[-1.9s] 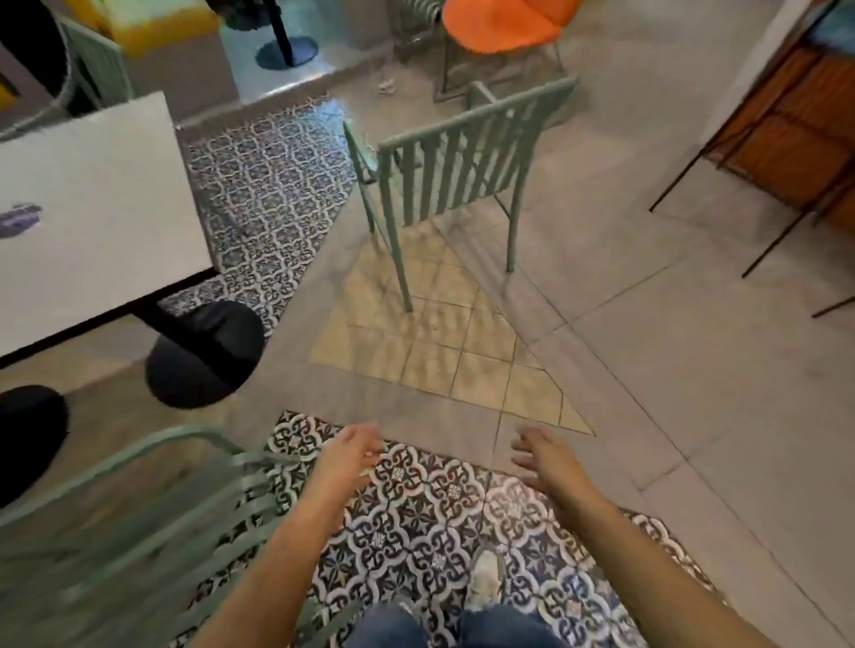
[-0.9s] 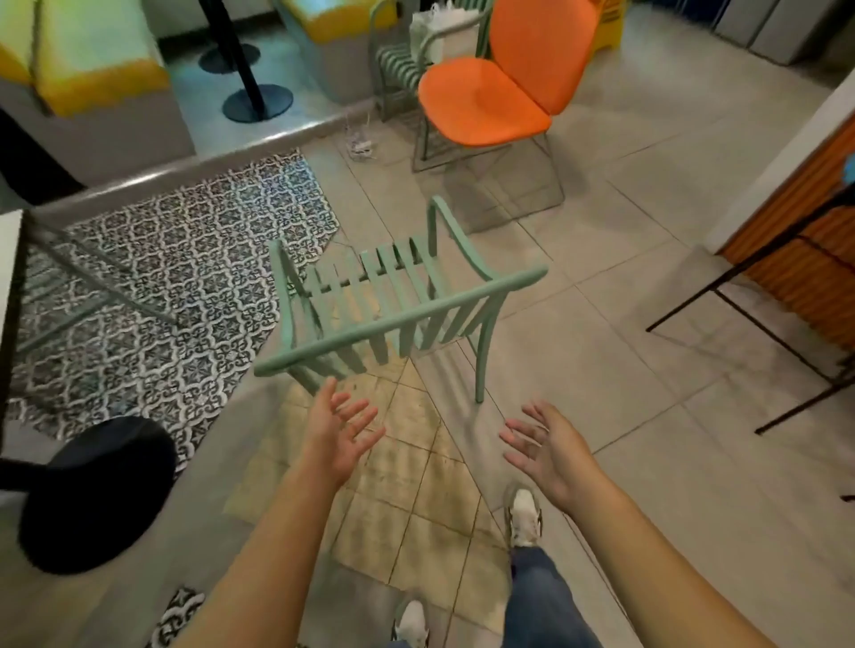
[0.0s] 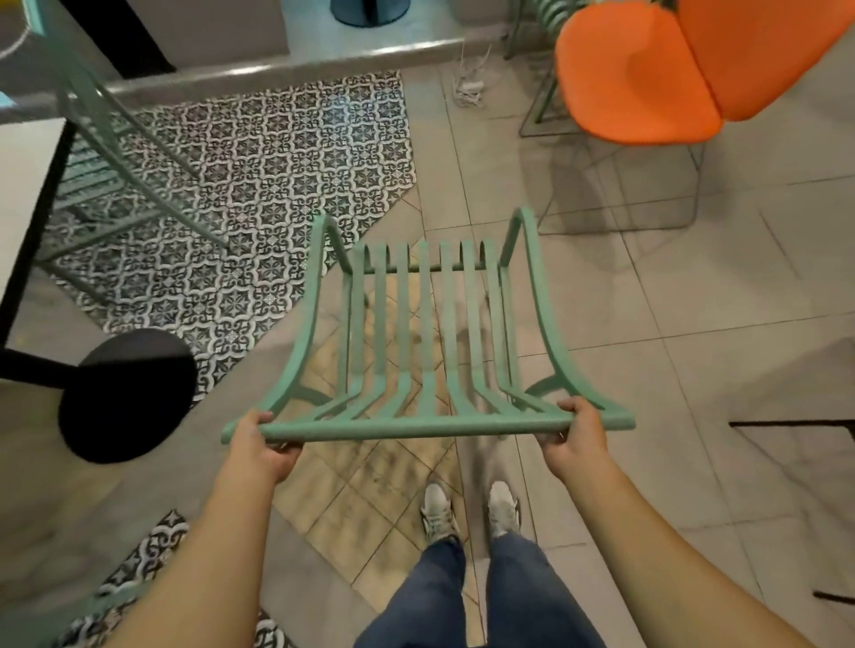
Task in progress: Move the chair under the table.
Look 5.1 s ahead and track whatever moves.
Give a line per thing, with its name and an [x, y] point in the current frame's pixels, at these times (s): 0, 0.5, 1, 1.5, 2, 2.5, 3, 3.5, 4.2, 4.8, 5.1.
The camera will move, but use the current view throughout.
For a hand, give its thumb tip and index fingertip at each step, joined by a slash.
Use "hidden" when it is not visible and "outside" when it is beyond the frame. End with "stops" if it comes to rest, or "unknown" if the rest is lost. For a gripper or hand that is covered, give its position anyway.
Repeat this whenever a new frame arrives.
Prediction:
green slatted armchair: [425, 354] [409, 348] [382, 323] [332, 309] [303, 298] [284, 299] [271, 304] [225, 321] [213, 317] [173, 319] [148, 322]
left hand: [280, 409]/[287, 411] [285, 428]/[289, 427] [309, 415]/[311, 413] [305, 392]/[306, 406] [312, 357]/[309, 355] [310, 339]/[315, 349] [286, 356]/[299, 372] [219, 369]/[234, 380] [230, 277]/[224, 311] [183, 282]/[186, 320] [152, 296]/[150, 327]
right hand: [550, 403]/[551, 398] [541, 360]/[545, 357] [504, 261]/[504, 257] [422, 193]/[423, 189] [352, 153]/[351, 149] [309, 137]/[311, 144] [292, 141]/[292, 136] [232, 147]/[241, 155] [230, 176]/[226, 192] [187, 185]/[189, 195] [161, 195]/[168, 202]

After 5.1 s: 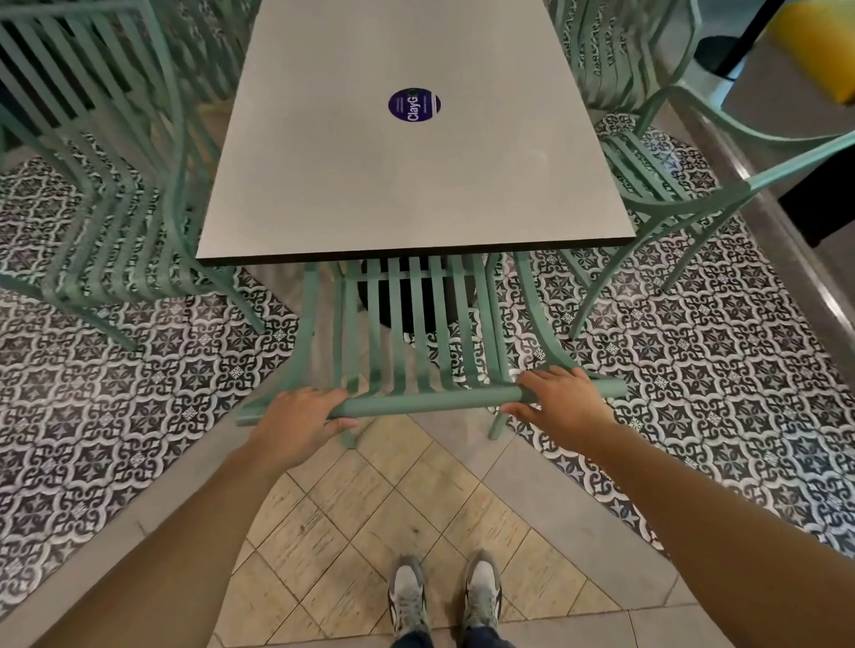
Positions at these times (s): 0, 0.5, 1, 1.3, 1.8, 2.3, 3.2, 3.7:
green slatted armchair: [417, 341] [417, 330] [422, 330] [423, 330] [424, 331] [438, 320] [681, 145] [681, 145]
left hand: [361, 420]/[349, 401] [361, 391]/[356, 374] [373, 388]/[363, 377] [370, 391]/[361, 379] [367, 391]/[359, 380] [454, 360]/[446, 334] [835, 212]/[808, 197] [801, 156]/[776, 198]
right hand: [501, 403]/[515, 387] [501, 376]/[513, 364] [509, 375]/[524, 364] [509, 377]/[522, 365] [505, 376]/[523, 368] [568, 371]/[572, 342] outside outside

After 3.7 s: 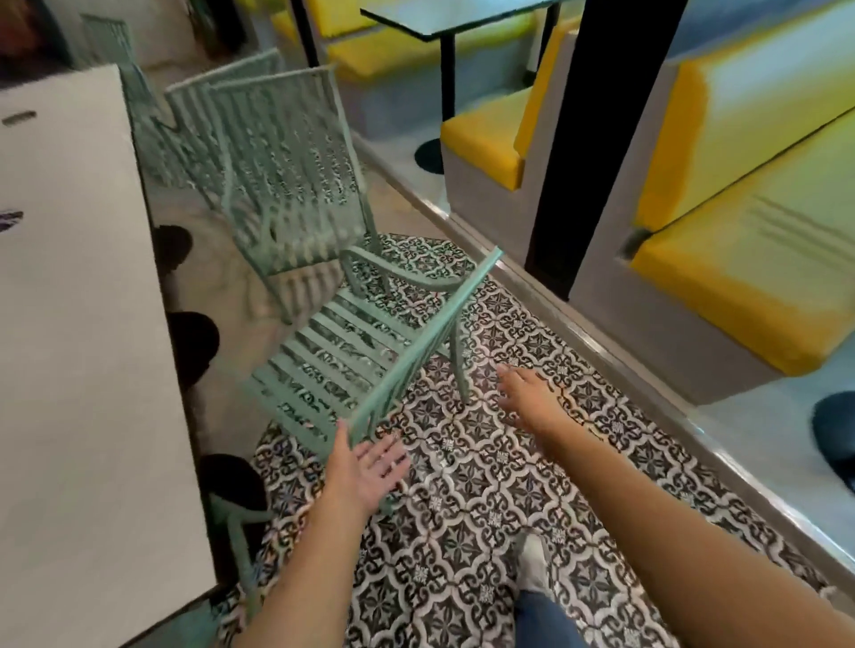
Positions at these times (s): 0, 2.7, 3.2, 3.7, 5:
green slatted armchair: [367, 361] [343, 316] [326, 304] [301, 314] [297, 319]
right hand: [498, 368]/[489, 378] [360, 201]/[356, 205] [329, 195]/[327, 191] [300, 200]/[300, 200] [296, 203]/[295, 207]

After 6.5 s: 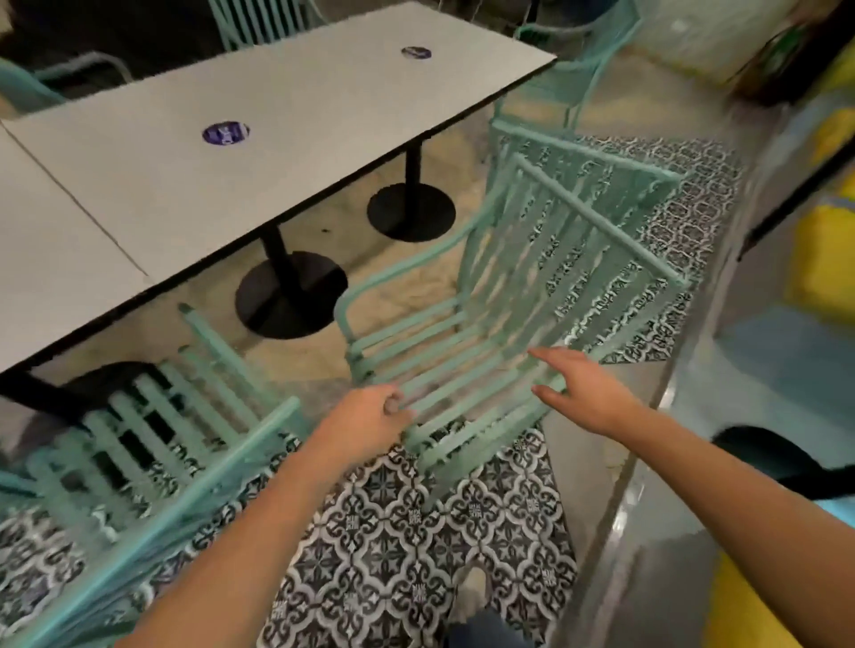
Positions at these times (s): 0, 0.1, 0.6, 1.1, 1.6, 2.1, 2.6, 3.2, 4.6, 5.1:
green slatted armchair: [488, 341] [488, 341] [488, 341] [488, 341] [488, 341] [490, 330] [489, 334] [499, 342] [456, 360] [450, 365]
left hand: [418, 406]/[408, 397] [472, 372]/[456, 358] [631, 265]/[607, 260] [621, 197]/[601, 192] [616, 204]/[591, 205] [623, 230]/[596, 244] [614, 228]/[599, 251] [642, 250]/[628, 273] [575, 356]/[537, 368] [469, 421]/[461, 459]
right hand: [533, 386]/[528, 346] [583, 360]/[572, 319] [701, 269]/[684, 236] [665, 197]/[646, 172] [624, 200]/[600, 188] [600, 217]/[565, 215] [580, 183]/[541, 196] [618, 195]/[572, 211] [623, 287]/[570, 291] [607, 245]/[612, 247]

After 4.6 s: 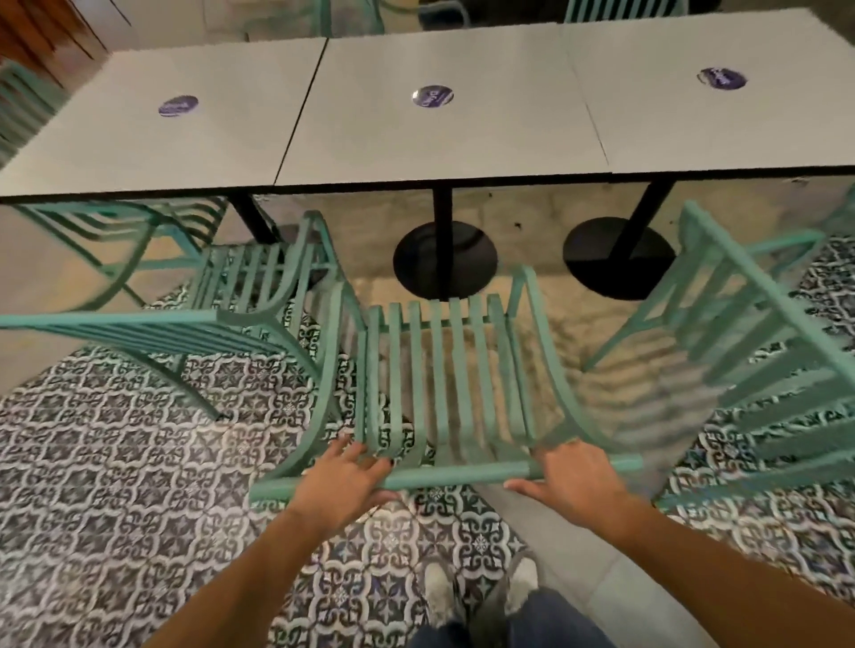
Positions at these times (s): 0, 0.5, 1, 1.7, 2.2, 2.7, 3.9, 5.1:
green slatted armchair: [441, 408] [433, 406] [440, 394] [465, 320] [467, 290] [474, 277] [470, 261] [606, 254]
green slatted armchair: [761, 354] [761, 354] [761, 354] [761, 354] [761, 354] [761, 354] [761, 354] [827, 327]
left hand: [402, 492]/[386, 468] [270, 438]/[257, 460] [298, 441]/[310, 444] [347, 346]/[352, 349] [362, 307]/[362, 305] [361, 288]/[367, 293] [400, 274]/[410, 297] [730, 210]/[717, 237]
right hand: [513, 486]/[521, 441] [624, 438]/[653, 450] [606, 429]/[597, 426] [612, 333]/[606, 332] [610, 300]/[601, 298] [610, 283]/[605, 285] [618, 270]/[612, 281] outside

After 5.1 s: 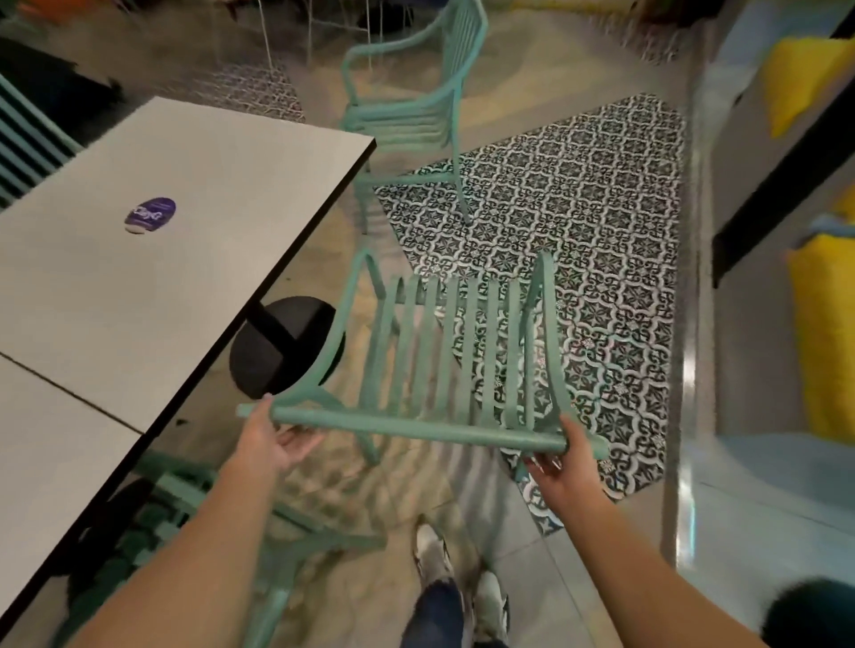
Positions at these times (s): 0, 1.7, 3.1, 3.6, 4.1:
green slatted armchair: [441, 374] [488, 341] [453, 319] [412, 297] [386, 280]
left hand: [277, 389]/[300, 404] [466, 436]/[476, 439] [484, 371]/[479, 378] [426, 338]/[423, 354] [397, 325]/[401, 340]
right hand: [554, 414]/[548, 421] [605, 266]/[598, 268] [531, 236]/[534, 233] [482, 219]/[484, 216] [453, 212]/[456, 211]

